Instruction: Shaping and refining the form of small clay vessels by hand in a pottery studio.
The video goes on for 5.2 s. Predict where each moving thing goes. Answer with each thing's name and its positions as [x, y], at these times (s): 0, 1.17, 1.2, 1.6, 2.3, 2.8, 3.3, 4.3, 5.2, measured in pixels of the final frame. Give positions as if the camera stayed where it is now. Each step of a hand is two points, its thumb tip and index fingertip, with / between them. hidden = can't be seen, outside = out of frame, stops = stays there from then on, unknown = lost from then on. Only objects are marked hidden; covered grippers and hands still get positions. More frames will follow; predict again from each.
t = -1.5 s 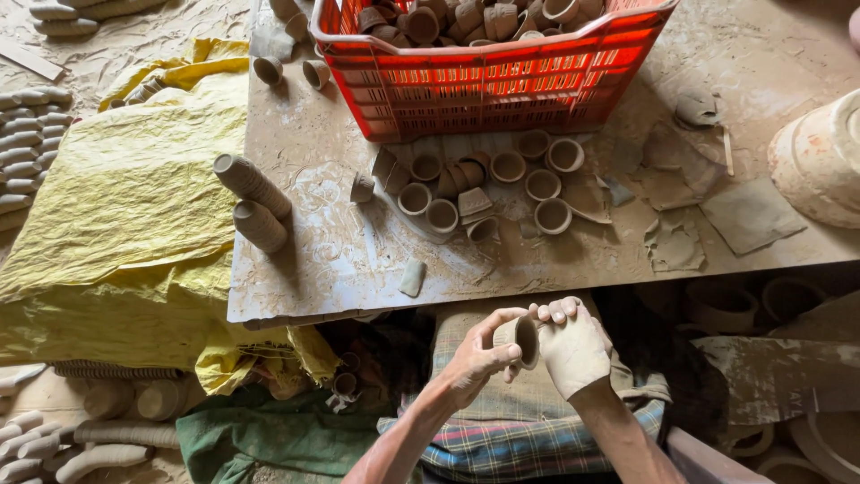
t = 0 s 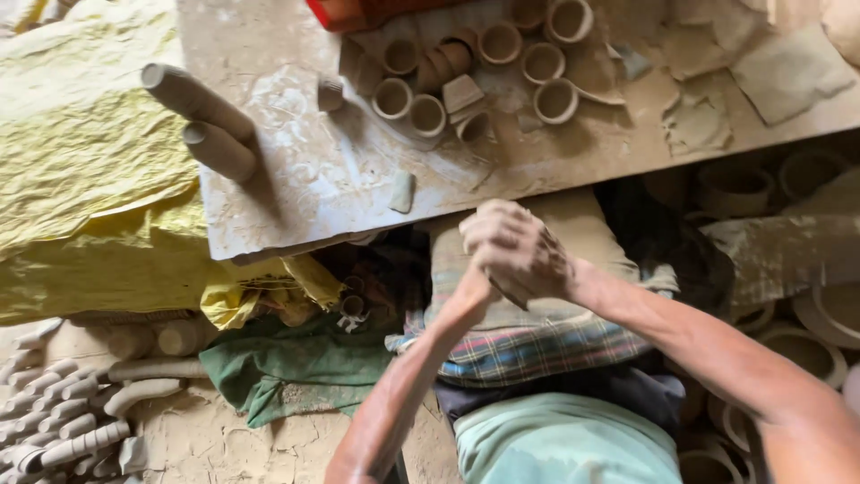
small ribbed clay cup: hidden [504, 266] [504, 263] [510, 265] [522, 269] [521, 271] [520, 273] [514, 260] [505, 246]
clay-dusted sanding sheet: [508, 280] [527, 266] [526, 263] [512, 304] [547, 261] [528, 272] [535, 278] [539, 252] [549, 242]
left hand: [506, 249]/[519, 242] [512, 256]/[497, 242] [510, 255]/[498, 241] [503, 263]/[513, 240] [531, 271]/[521, 248] [517, 239]/[528, 241] [522, 267]/[520, 246] [524, 264]/[501, 234] [505, 234]/[506, 228]
right hand: [488, 253]/[486, 248] [477, 266]/[473, 252] [480, 263]/[474, 251] [482, 284]/[485, 278] [513, 229]/[494, 232] [524, 237]/[497, 236] [517, 242]/[504, 238] [503, 213]/[494, 229] [527, 182]/[519, 210]

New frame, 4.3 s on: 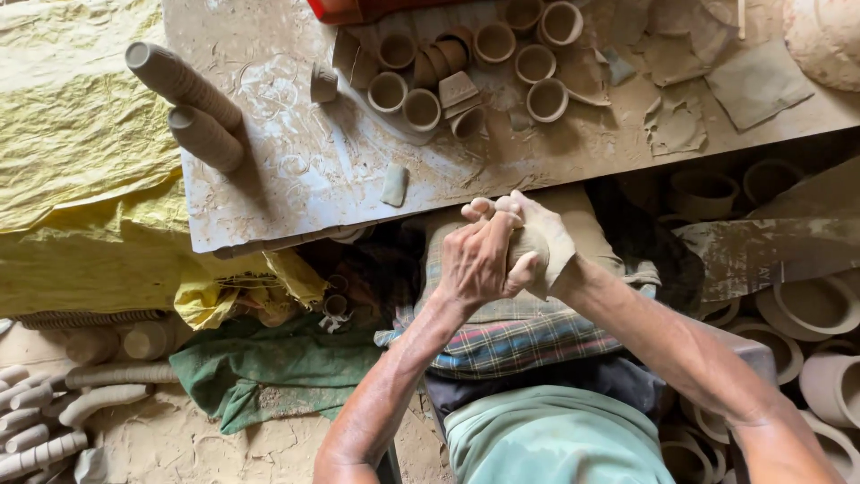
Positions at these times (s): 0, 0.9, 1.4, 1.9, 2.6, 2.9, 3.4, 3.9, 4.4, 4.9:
small ribbed clay cup: [525, 251] [516, 239] [508, 234] [509, 235] [532, 234] [540, 240] [560, 240] [564, 249] [568, 244] [569, 254]
clay-dusted sanding sheet: [550, 246] [557, 238] [539, 256] [548, 236] [551, 232] [562, 245] [579, 241] [585, 255] [587, 253] [592, 253]
left hand: [537, 256]/[512, 227] [518, 226]/[515, 222] [473, 211]/[520, 217] [505, 223]/[513, 210] [536, 246]/[525, 211] [552, 259]/[531, 217] [556, 279]/[555, 219] [565, 272]/[558, 243] [557, 265]/[552, 227] [556, 288]/[555, 234]
right hand: [516, 206]/[506, 221] [538, 179]/[531, 204] [558, 204]/[541, 225] [575, 204]/[525, 189] [569, 227]/[544, 188] [563, 235]/[544, 191] [581, 234]/[559, 193] [584, 265]/[566, 216] [595, 253]/[578, 205] [599, 258]/[568, 213]

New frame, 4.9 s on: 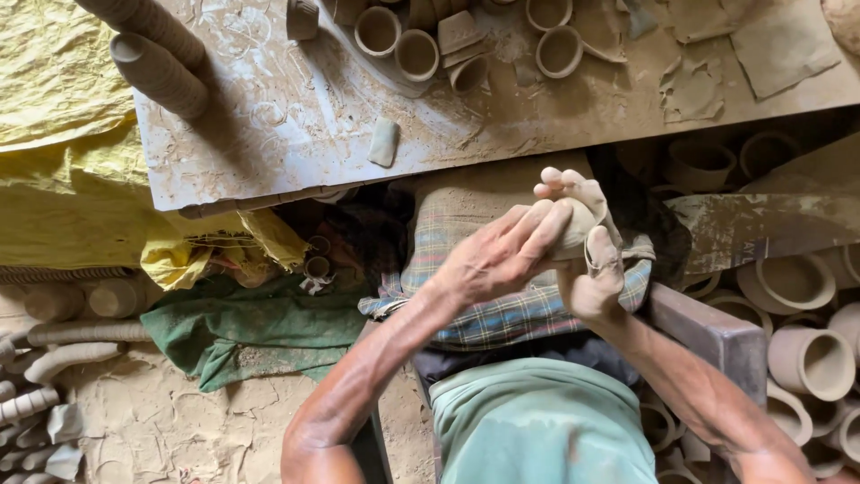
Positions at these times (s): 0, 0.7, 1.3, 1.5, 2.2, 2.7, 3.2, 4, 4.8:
small ribbed clay cup: [568, 225] [568, 228] [550, 226] [567, 223] [564, 216] [587, 215] [562, 228] [529, 197] [499, 195]
clay-dusted sanding sheet: [595, 226] [595, 233] [569, 228] [591, 232] [589, 226] [614, 227] [581, 228] [581, 204] [558, 206]
left hand: [551, 260]/[554, 202] [564, 257]/[552, 203] [550, 235]/[549, 201] [559, 243]/[557, 209] [568, 238]/[564, 201] [574, 241]/[564, 192] [557, 266]/[553, 208] [521, 219]/[524, 171] [478, 187]/[500, 170]
right hand: [604, 233]/[570, 178] [597, 235]/[569, 181] [581, 235]/[572, 174] [590, 255]/[575, 187] [595, 238]/[579, 178] [622, 227]/[599, 170] [592, 233]/[563, 175] [640, 172]/[557, 144] [576, 206]/[560, 185]

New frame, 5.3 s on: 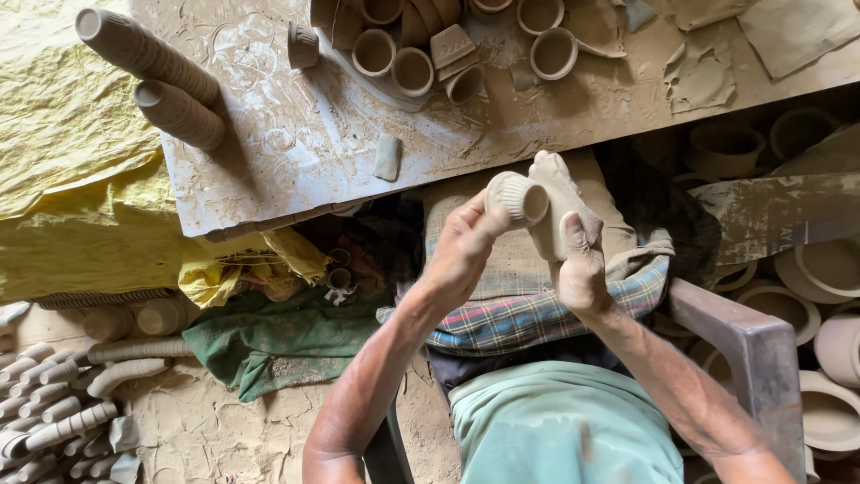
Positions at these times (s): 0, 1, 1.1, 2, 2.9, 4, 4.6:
small ribbed clay cup: [516, 200] [519, 191] [497, 185] [527, 210] [532, 204] [519, 213] [525, 208]
clay-dusted sanding sheet: [559, 208] [545, 178] [525, 206] [547, 176] [532, 162] [535, 175] [538, 185]
left hand: [504, 210]/[523, 189] [521, 215]/[515, 216] [508, 206]/[507, 208] [526, 228]/[531, 224] [528, 232]/[532, 208] [515, 226]/[525, 211] [510, 228]/[535, 213]
right hand: [574, 218]/[553, 186] [553, 203]/[539, 157] [537, 225]/[533, 157] [540, 200]/[537, 129] [568, 159]/[526, 140] [561, 175]/[525, 141] [577, 174]/[521, 164]

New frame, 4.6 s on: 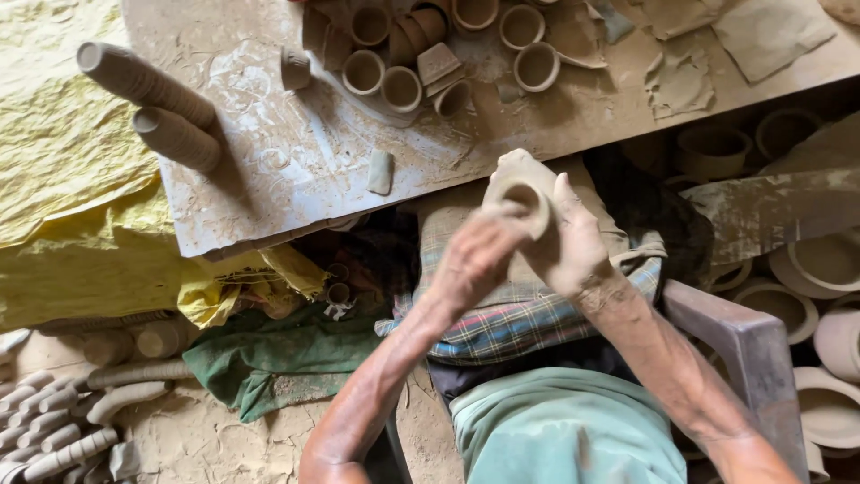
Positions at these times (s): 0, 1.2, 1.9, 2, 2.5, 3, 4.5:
small ribbed clay cup: [517, 208] [500, 196] [523, 212] [525, 208] [497, 194] [524, 212] [495, 205]
clay-dusted sanding sheet: [529, 186] [572, 196] [540, 180] [540, 173] [568, 200] [534, 165] [533, 190]
left hand: [504, 229]/[527, 213] [476, 204]/[500, 194] [520, 232]/[528, 217] [525, 243]/[537, 217] [491, 214]/[503, 201] [526, 239]/[528, 230] [464, 199]/[492, 197]
right hand: [567, 173]/[513, 166] [572, 225]/[576, 156] [551, 196]/[528, 149] [562, 186]/[526, 150] [570, 235]/[568, 168] [545, 179]/[524, 129] [575, 173]/[520, 158]

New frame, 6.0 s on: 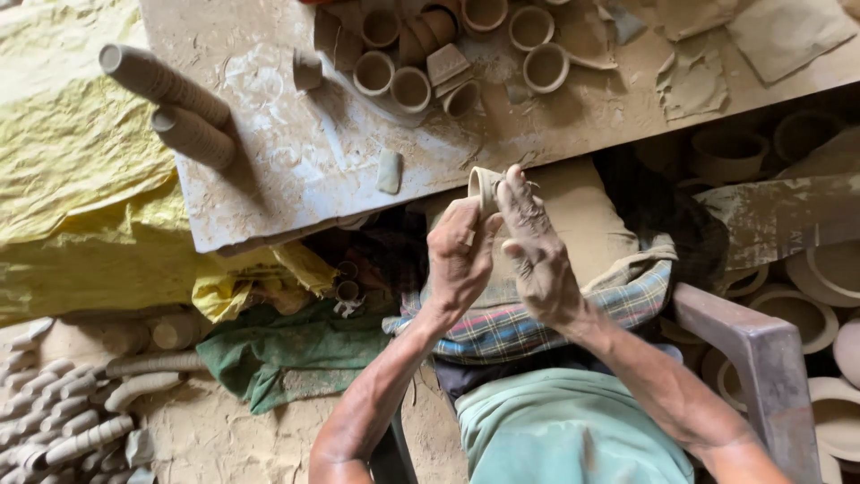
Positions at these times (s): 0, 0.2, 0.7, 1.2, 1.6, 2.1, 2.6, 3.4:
small ribbed clay cup: [486, 192] [508, 201] [509, 204] [490, 191] [299, 150] [162, 129] [164, 132] [161, 137]
clay-dusted sanding sheet: [511, 208] [529, 177] [545, 182] [557, 197] [559, 210] [564, 212] [557, 210] [553, 210]
left hand: [502, 214]/[497, 215] [515, 229]/[512, 220] [496, 220]/[510, 203] [483, 207]/[485, 203] [313, 155]/[282, 137] [173, 130]/[152, 125] [194, 123]/[148, 126] [194, 136]/[154, 136]
right hand: [518, 235]/[510, 177] [537, 204]/[525, 143] [574, 169]/[527, 155] [589, 180]/[552, 157] [590, 195]/[553, 168] [595, 196]/[563, 176] [584, 191]/[558, 175] [581, 191]/[554, 176]

